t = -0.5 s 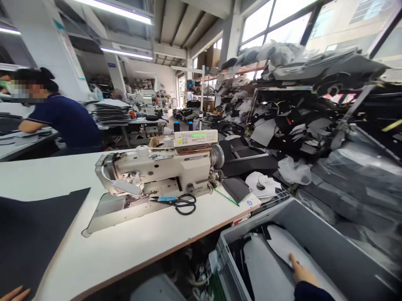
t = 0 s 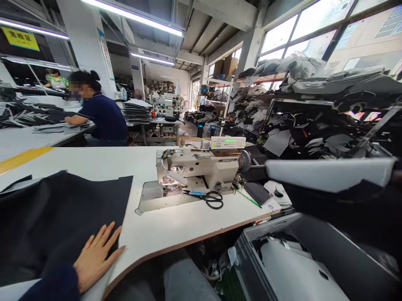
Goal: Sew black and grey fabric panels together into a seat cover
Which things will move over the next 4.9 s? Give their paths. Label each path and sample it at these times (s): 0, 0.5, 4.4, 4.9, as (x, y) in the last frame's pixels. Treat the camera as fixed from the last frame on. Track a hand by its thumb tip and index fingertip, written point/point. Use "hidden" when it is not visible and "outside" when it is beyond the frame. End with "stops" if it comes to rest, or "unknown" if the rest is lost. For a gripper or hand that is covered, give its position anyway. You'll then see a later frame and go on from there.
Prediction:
grey and black seat cover assembly: (50, 226) outside (37, 231) (52, 228)
black fabric panel with grey backing: hidden hidden (126, 255) (116, 238)
left hand: (120, 248)/(120, 228) (129, 253)/(128, 235) (160, 194)/(160, 188) (145, 227)/(150, 213)

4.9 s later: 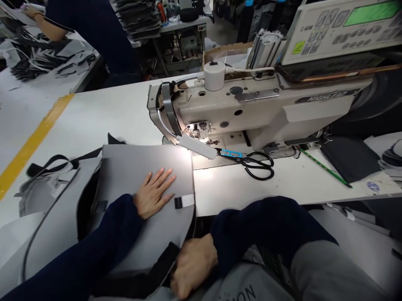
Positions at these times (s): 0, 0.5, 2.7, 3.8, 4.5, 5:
grey and black seat cover assembly: (63, 209) (70, 199) (78, 170) (76, 178) (82, 177) (77, 178)
black fabric panel with grey backing: (143, 205) (146, 185) (144, 155) (137, 141) (145, 148) (141, 143)
left hand: (171, 193)/(175, 177) (174, 174)/(177, 162) (178, 160)/(185, 160) (180, 147)/(183, 147) (184, 175)/(189, 175) (188, 161)/(189, 162)
right hand: (181, 280)/(185, 279) (181, 238)/(182, 238) unknown

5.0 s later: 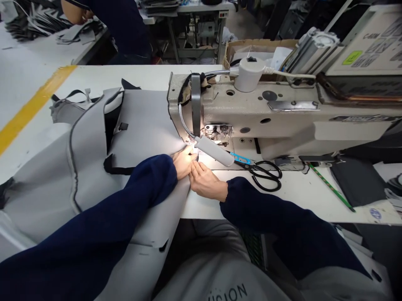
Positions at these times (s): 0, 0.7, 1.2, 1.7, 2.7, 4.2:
grey and black seat cover assembly: (75, 163) (79, 169) (79, 166) (77, 167) (81, 166) (103, 164)
left hand: (193, 160)/(194, 161) (185, 163)/(191, 156) (184, 162)/(194, 153) (184, 159)/(195, 151) (192, 160)/(192, 155) (174, 197)/(185, 185)
right hand: (194, 177)/(189, 168) (194, 172)/(189, 162) (196, 174)/(193, 169) (198, 168)/(194, 166) (190, 178)/(186, 168) unknown

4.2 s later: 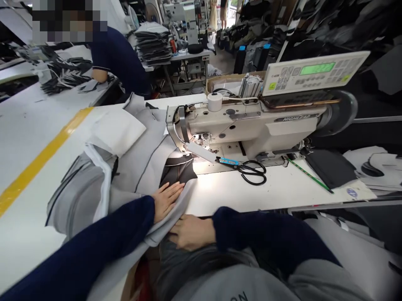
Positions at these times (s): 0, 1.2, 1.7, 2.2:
grey and black seat cover assembly: (119, 171) (120, 152) stops
left hand: (176, 196)/(184, 187) (178, 171)/(181, 168) (183, 167)/(190, 161) (187, 165)/(191, 162)

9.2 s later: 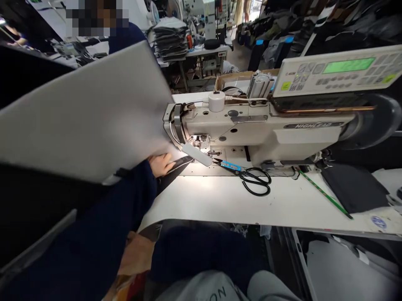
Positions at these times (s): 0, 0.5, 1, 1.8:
grey and black seat cover assembly: (38, 213) (98, 241) (140, 230) (146, 259)
black fabric panel with grey backing: (94, 121) (111, 139) (120, 120) (101, 135)
left hand: (175, 163)/(169, 160) (178, 171)/(174, 181) (176, 171)/(165, 174) (175, 186)/(184, 175)

